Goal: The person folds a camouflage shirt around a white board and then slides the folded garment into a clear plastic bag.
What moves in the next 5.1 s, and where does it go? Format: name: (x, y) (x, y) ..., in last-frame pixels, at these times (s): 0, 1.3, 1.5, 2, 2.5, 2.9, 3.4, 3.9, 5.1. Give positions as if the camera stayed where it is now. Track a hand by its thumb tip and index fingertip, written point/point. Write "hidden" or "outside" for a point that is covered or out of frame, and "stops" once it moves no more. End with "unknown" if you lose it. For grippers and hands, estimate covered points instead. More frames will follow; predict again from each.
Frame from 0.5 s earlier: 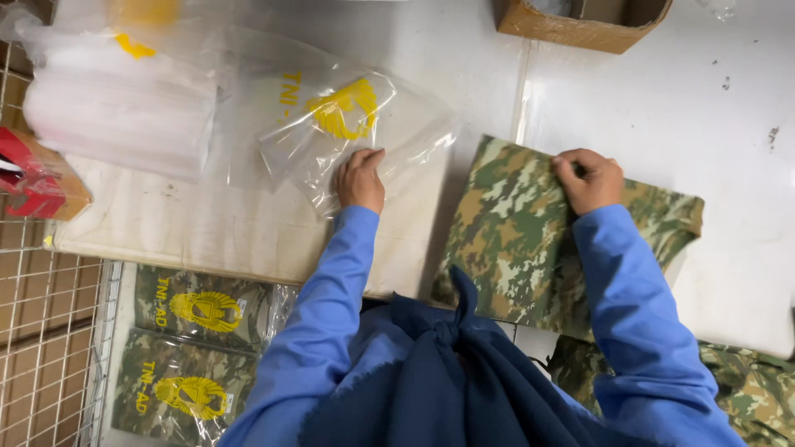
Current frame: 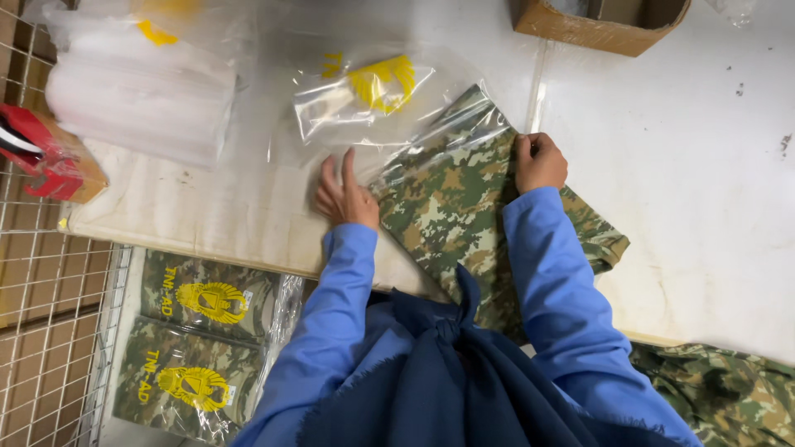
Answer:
folded camouflage shirt: (484, 217) (468, 200) (435, 194) (420, 196) (423, 189) (418, 182) (422, 195) (424, 167) (220, 275)
clear plastic bag with yellow emblem: (379, 99) (370, 94) (429, 58) (411, 78) (423, 68) (411, 82) (423, 201) (429, 185) (229, 281)
left hand: (365, 199)/(353, 164) (370, 181)/(361, 186) (363, 114)/(360, 116) (350, 184)/(347, 189) (349, 156)/(345, 160) (348, 195)/(343, 201) (366, 328)/(358, 333) (383, 259)/(351, 242) (298, 319)/(256, 297)
right hand: (514, 145)/(517, 153) (482, 107)/(491, 89) (508, 125)/(517, 126) (502, 177)/(505, 175) (492, 176)/(498, 175) (494, 191)/(498, 191) (489, 334)/(489, 334) (489, 241)/(503, 206) (312, 283)/(305, 260)

